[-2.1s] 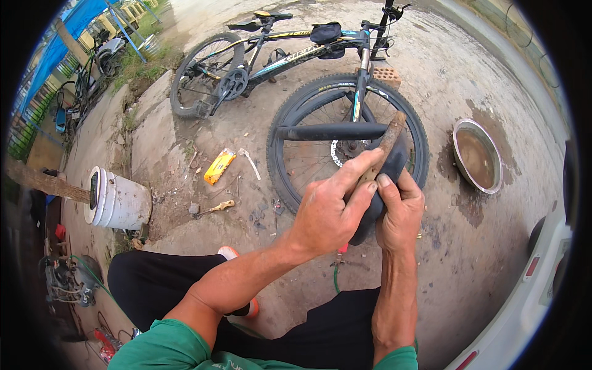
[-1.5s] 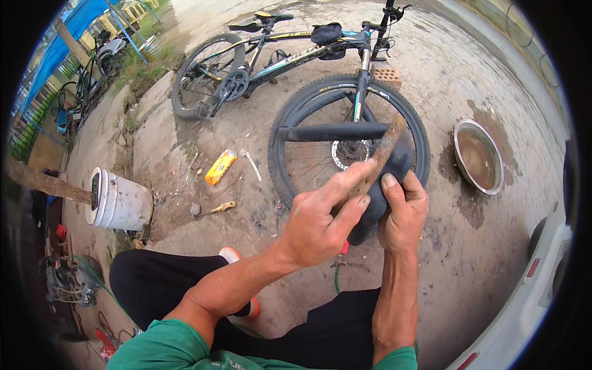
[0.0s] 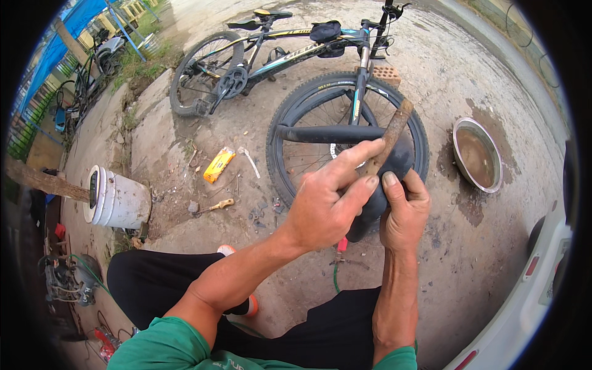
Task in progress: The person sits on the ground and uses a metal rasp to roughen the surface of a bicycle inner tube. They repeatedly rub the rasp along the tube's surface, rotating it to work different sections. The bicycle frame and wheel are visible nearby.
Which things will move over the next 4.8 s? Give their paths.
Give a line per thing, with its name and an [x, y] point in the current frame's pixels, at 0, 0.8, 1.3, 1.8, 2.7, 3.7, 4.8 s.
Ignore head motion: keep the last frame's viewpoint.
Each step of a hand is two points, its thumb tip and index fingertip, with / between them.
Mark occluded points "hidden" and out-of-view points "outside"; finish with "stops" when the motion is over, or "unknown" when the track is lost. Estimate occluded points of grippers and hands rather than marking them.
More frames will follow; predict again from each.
rusty rasp with wooden handle: [388, 142] [391, 147] [384, 183] [385, 172] [383, 163] [391, 162] [383, 180]
black bicycle inner tube: [398, 159] [401, 162] [389, 147] [383, 149] [399, 161] [386, 148] [383, 151]
left hand: [369, 189]/[374, 153] [368, 193]/[375, 155] [365, 210]/[372, 172] [365, 203]/[369, 167] [370, 192]/[369, 160] [375, 193]/[376, 159] [366, 210]/[369, 175]

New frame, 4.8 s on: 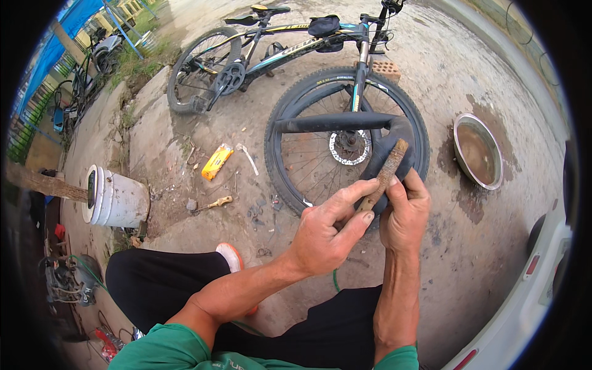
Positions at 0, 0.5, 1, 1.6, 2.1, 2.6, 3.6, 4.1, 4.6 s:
rusty rasp with wooden handle: [384, 178] [387, 152] [371, 167] [389, 179] [397, 167] [398, 147] [388, 159] [386, 178] [361, 142]
black bicycle inner tube: [384, 148] [397, 157] [399, 155] [391, 145] [392, 143] [382, 136] [386, 131] [389, 137] [357, 130]
left hand: [367, 210]/[370, 173] [374, 191]/[373, 155] [354, 208]/[357, 164] [367, 218]/[377, 171] [376, 204]/[387, 157] [377, 189]/[384, 145] [367, 204]/[370, 163] [367, 209]/[372, 169] [362, 171]/[362, 132]
right hand: [390, 175]/[387, 157] [386, 175]/[380, 173] [390, 178]/[395, 152] [388, 177]/[392, 158] [387, 179]/[389, 166] [380, 182]/[384, 163] [381, 177]/[394, 147] [380, 182]/[391, 151] [379, 173]/[387, 150]

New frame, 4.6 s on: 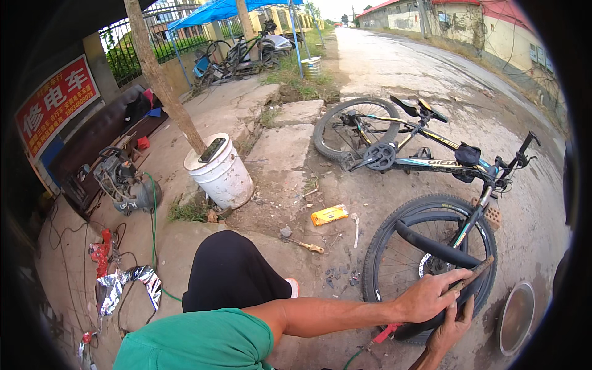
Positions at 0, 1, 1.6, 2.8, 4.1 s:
rusty rasp with wooden handle: [469, 278] [483, 285] [497, 296] [465, 319] [487, 317]
black bicycle inner tube: [465, 266] [453, 308] [465, 321] [451, 346] [454, 347]
left hand: [459, 297]/[473, 272] [466, 290]/[453, 293] [480, 311]/[467, 312] [450, 335]/[451, 334] [471, 336]/[465, 330]
right hand: [460, 303]/[473, 290] [474, 336]/[484, 304] [486, 333]/[496, 311] [447, 355]/[449, 351] [442, 345]/[451, 340]

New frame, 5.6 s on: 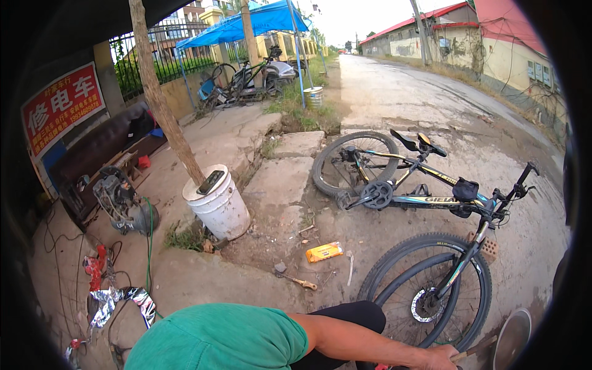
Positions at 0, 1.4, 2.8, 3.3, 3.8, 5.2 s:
rusty rasp with wooden handle: [472, 351] [481, 331] [483, 335] outside outside outside
black bicycle inner tube: [416, 273] outside [464, 369] [476, 365] stops
left hand: outside/[452, 369] [474, 350]/[472, 348] [460, 358]/[475, 332] outside outside outside/[475, 368]
right hand: outside outside outside/[470, 367] outside/[473, 368] stops

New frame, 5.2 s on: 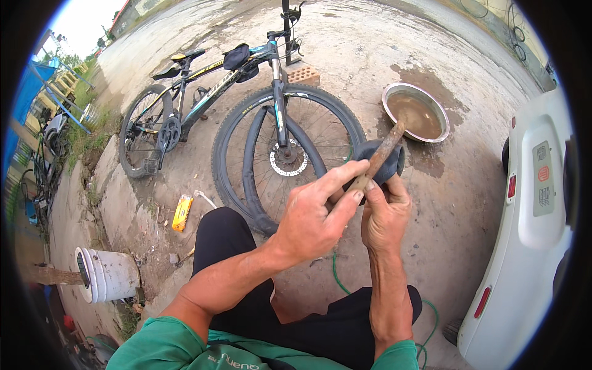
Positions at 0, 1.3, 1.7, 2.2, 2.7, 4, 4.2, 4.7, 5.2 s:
rusty rasp with wooden handle: [375, 162] [383, 149] [385, 161] [382, 177] [378, 196] [381, 172] [373, 141] [296, 185] [243, 113]
black bicycle inner tube: [372, 154] [392, 163] [396, 165] [375, 162] [375, 163] [377, 162] [387, 168] [373, 171] [336, 158]
left hand: [354, 195]/[359, 162] [362, 186]/[369, 152] [367, 189]/[376, 153] [354, 217]/[363, 184] [351, 229]/[361, 199] [360, 207]/[362, 177] [364, 185]/[348, 141] [314, 204]/[314, 195] [253, 153]/[263, 143]
right hand: [368, 184]/[373, 161] [369, 182]/[374, 166] [375, 180]/[379, 167] [375, 183]/[380, 171] [375, 183]/[380, 170] [379, 186]/[381, 165] [383, 183]/[384, 164] [378, 184]/[377, 172] [395, 195]/[415, 144]

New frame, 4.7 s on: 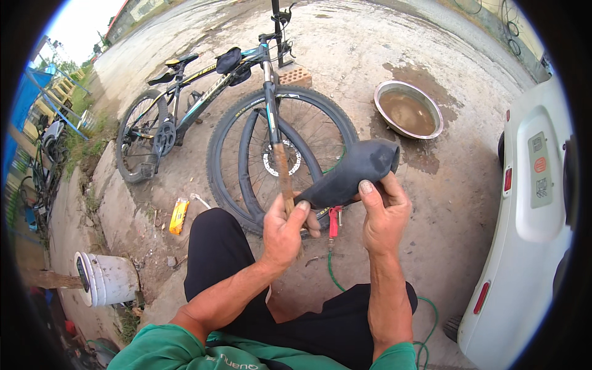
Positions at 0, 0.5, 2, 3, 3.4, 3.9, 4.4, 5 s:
rusty rasp with wooden handle: [285, 183] [228, 113] [399, 148] [365, 204] [378, 193] [383, 180] [378, 190] [371, 196]
black bicycle inner tube: [361, 166] [320, 155] [376, 225] [377, 215] [384, 210] [387, 207] [386, 211] [379, 218]
left hand: [303, 202]/[304, 193] [239, 151]/[248, 142] [404, 158]/[405, 165] [340, 238]/[350, 201] [362, 219]/[370, 186] [368, 211]/[374, 175] [361, 224]/[368, 191] [352, 228]/[359, 196]
right hand: [366, 180]/[364, 167] [384, 190]/[403, 139] [364, 241]/[367, 223] [371, 223]/[376, 199] [366, 224]/[369, 201] [368, 224]/[372, 200] [371, 226]/[375, 201] [376, 227]/[378, 199]

